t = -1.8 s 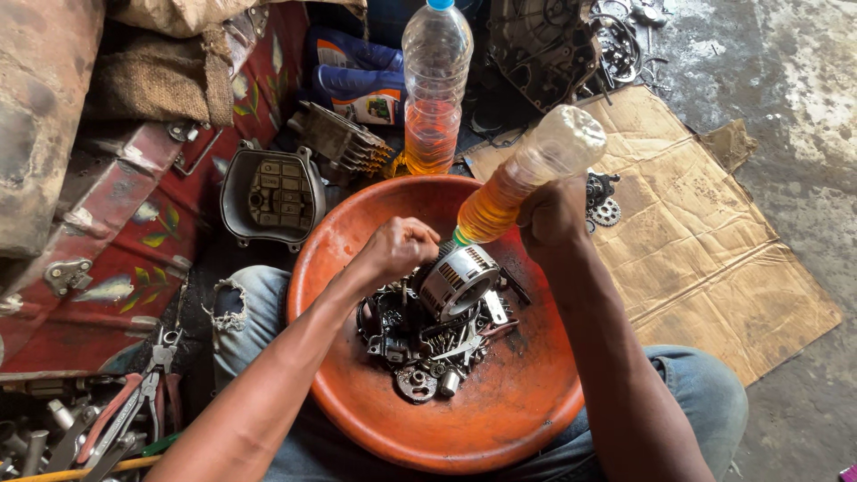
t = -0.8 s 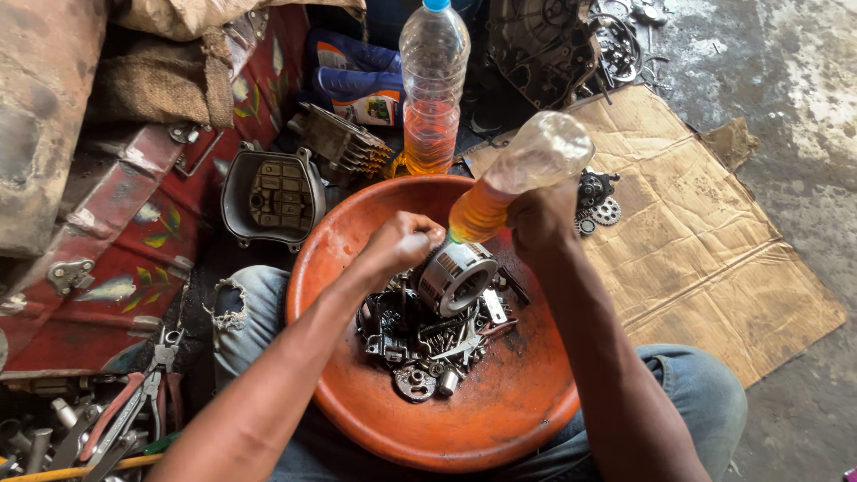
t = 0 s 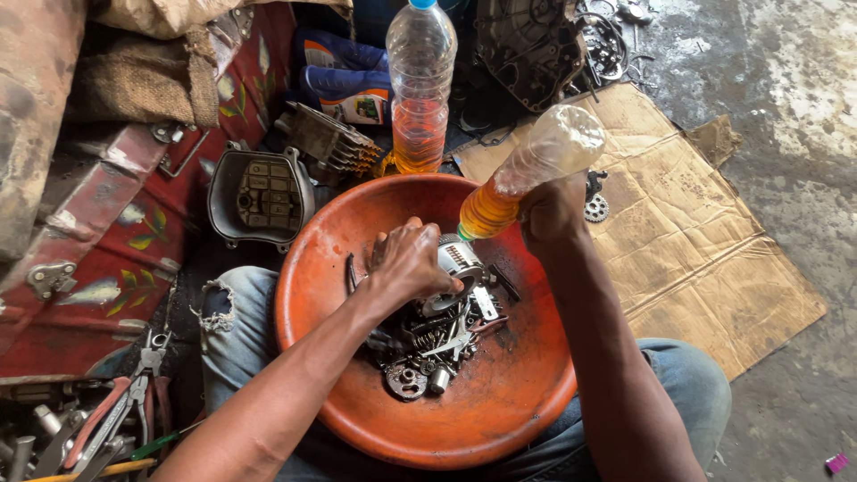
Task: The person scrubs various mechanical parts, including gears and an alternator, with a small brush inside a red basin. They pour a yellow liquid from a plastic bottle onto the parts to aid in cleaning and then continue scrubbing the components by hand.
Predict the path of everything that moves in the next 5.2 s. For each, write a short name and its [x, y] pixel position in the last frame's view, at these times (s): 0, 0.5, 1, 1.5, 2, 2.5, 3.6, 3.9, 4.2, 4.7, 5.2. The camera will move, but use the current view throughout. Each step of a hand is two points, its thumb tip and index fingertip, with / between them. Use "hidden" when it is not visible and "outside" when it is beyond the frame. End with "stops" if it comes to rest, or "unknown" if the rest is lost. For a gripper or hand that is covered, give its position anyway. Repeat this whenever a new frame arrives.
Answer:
green-capped plastic bottle of yellow liquid: [530, 171] [515, 180] [531, 176] [516, 176] [536, 169] [549, 161] [557, 156] [522, 169] [536, 162] [533, 161] [521, 167]
round slotted metal clutch assembly with gear: [449, 274] [451, 271] [447, 268] [451, 270] [448, 264] [443, 261] [427, 257] [446, 265] [448, 263] [434, 254] [438, 262]
left hand: [459, 290]/[428, 253] [430, 289]/[429, 244] [468, 274]/[429, 241] [455, 282]/[429, 249] [468, 284]/[426, 236] [452, 275]/[409, 254] [413, 252]/[398, 249] [427, 256]/[415, 261] [434, 254]/[420, 259] [403, 240]/[413, 262] [406, 249]/[416, 265]
right hand: [515, 186]/[521, 169] [518, 198]/[515, 164] [516, 191]/[519, 170] [517, 196]/[520, 164] [523, 178]/[528, 172] [538, 175]/[543, 151] [549, 161]/[557, 157] [520, 180]/[519, 144] [540, 157]/[535, 150] [522, 184]/[527, 182] [511, 186]/[505, 161]

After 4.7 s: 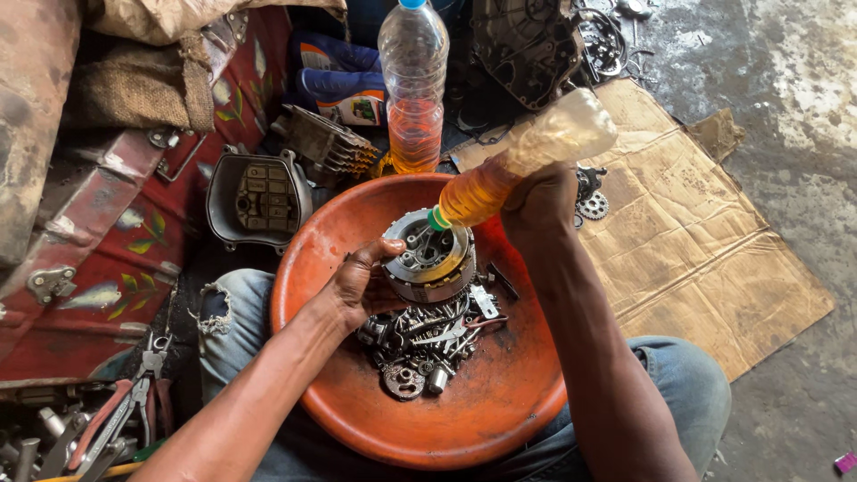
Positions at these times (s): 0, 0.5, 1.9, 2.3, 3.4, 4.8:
green-capped plastic bottle of yellow liquid: [524, 161] [510, 166] [499, 183] [531, 171] [543, 166] [534, 166]
left hand: [397, 242]/[409, 264] [400, 251]/[412, 267] [399, 234]/[404, 257] [392, 235]/[410, 264] [394, 279]/[393, 256] [389, 262]/[395, 263]
right hand: [513, 184]/[518, 181] [501, 186]/[495, 161] [496, 189]/[493, 169] [519, 174]/[513, 155] [529, 187]/[538, 154] [525, 179]/[533, 142]

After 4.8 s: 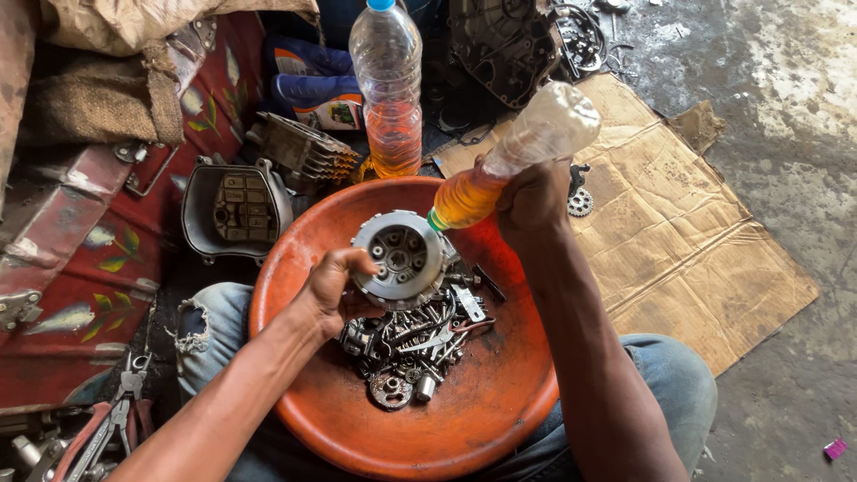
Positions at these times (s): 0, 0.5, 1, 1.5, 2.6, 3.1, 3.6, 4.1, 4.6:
green-capped plastic bottle of yellow liquid: [514, 158] [514, 160] [525, 163] [527, 155] [487, 177] [509, 168] [493, 178] [479, 190] [484, 184]
round slotted metal clutch assembly with gear: [399, 258] [393, 249] [390, 249] [392, 250] [422, 257] [422, 257] [406, 247] [395, 245] [397, 236]
left hand: [371, 262]/[378, 263] [359, 244]/[378, 256] [359, 242]/[381, 255] [364, 251]/[376, 250] [392, 249]/[402, 266] [404, 257]/[403, 257] [406, 249]/[375, 242] [403, 248]/[366, 234] [394, 242]/[361, 230]
right hand: [506, 172]/[513, 134] [501, 169]/[508, 153] [523, 152]/[524, 140] [522, 163]/[527, 136] [504, 160]/[508, 156] [516, 147]/[519, 148] [507, 151]/[502, 154] [489, 162]/[485, 170] [498, 157]/[499, 157]

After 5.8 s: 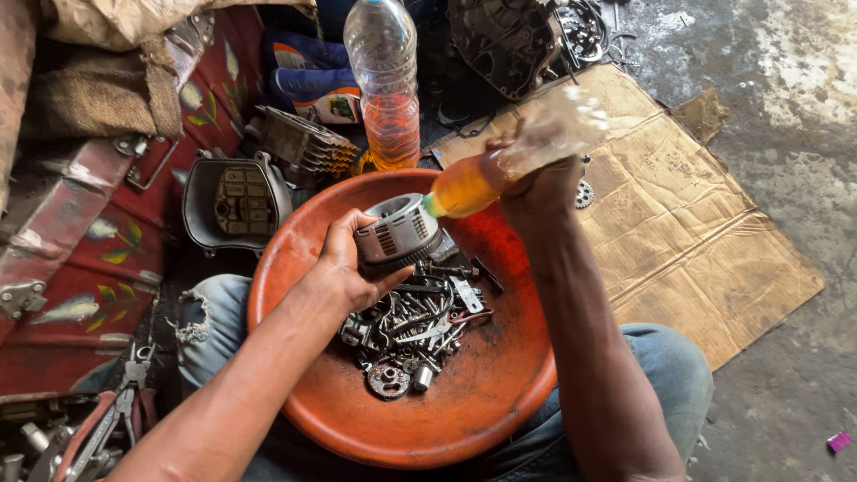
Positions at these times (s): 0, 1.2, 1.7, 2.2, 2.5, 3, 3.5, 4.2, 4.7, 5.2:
green-capped plastic bottle of yellow liquid: [516, 155] [524, 161] [531, 157] [513, 172] [510, 183] [500, 178] [496, 183] [505, 174] [510, 166] [520, 166]
round slotted metal clutch assembly with gear: [398, 234] [405, 238] [422, 259] [431, 280] [432, 284] [436, 286] [431, 285] [436, 288] [434, 285] [423, 279]
left hand: [372, 212]/[393, 226] [373, 233]/[404, 239] [420, 262]/[398, 240] [404, 288]/[423, 256] [402, 299]/[427, 266] [407, 306]/[429, 272] [403, 308]/[425, 274] [416, 312]/[435, 286] [416, 313]/[432, 285] [404, 301]/[416, 281]
right hand: [535, 123]/[529, 125] [535, 144]/[532, 143] [545, 131]/[542, 137] [546, 134]/[531, 135] [533, 138]/[528, 153] [508, 156]/[509, 155] [504, 157]/[501, 158] [528, 137]/[516, 145] [520, 135]/[516, 139] [538, 137]/[526, 141]

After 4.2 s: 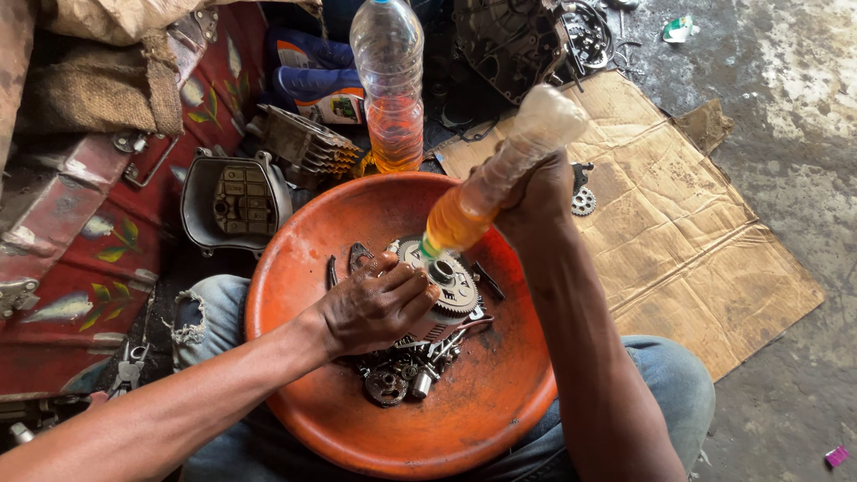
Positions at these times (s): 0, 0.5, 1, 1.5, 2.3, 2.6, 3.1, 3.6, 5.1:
green-capped plastic bottle of yellow liquid: [503, 171] [508, 164] [519, 164] [516, 171] [521, 173] [516, 171] [511, 168] [524, 158] [521, 168]
round slotted metal clutch assembly with gear: [433, 288] [431, 285] [419, 279] [418, 282] [410, 273] [410, 273] [408, 265] [392, 254] [402, 255]
left hand: [412, 313]/[431, 287] [412, 314]/[428, 285] [400, 302]/[412, 281] [378, 309]/[405, 264] [389, 294]/[390, 249] [389, 297]/[390, 249] [398, 294]/[377, 245] [366, 253]/[387, 250] [369, 250]/[398, 258]
right hand: [527, 134]/[515, 142] [519, 132]/[515, 136] [537, 134]/[525, 139] [528, 133]/[519, 141] [548, 138]/[536, 142] [541, 144]/[527, 141] [533, 139]/[524, 142] [547, 132]/[546, 138] [535, 130]/[527, 139]

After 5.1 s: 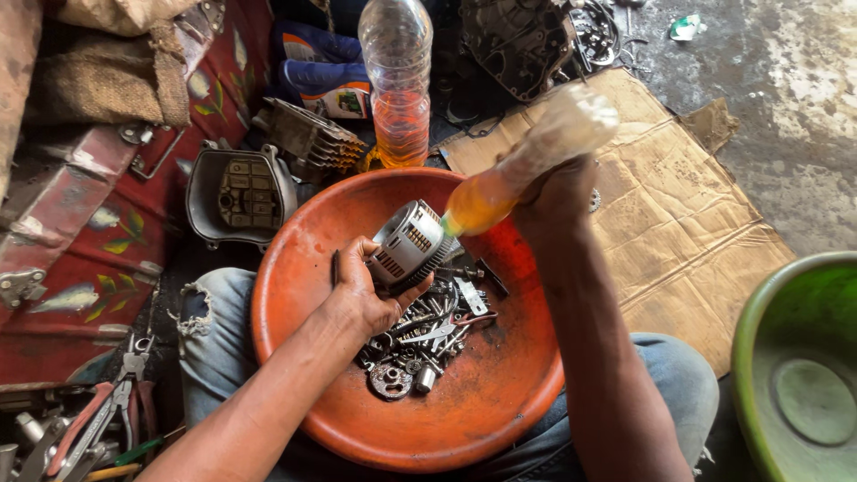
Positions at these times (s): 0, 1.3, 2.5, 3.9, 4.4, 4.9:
green-capped plastic bottle of yellow liquid: [529, 159] [535, 151] [536, 150] [486, 157] [502, 150] [506, 148]
round slotted metal clutch assembly with gear: [408, 246] [405, 273] [358, 238] [426, 247] [421, 240] [418, 240]
left hand: [376, 241]/[405, 249] [396, 258]/[393, 245] [311, 233]/[392, 236] [411, 251]/[393, 228] [422, 276]/[399, 221] [414, 281]/[397, 217]
right hand: [544, 121]/[536, 130] [547, 121]/[537, 124] [579, 116]/[566, 116] [508, 120]/[501, 121] [526, 107]/[514, 116] [535, 104]/[520, 111]

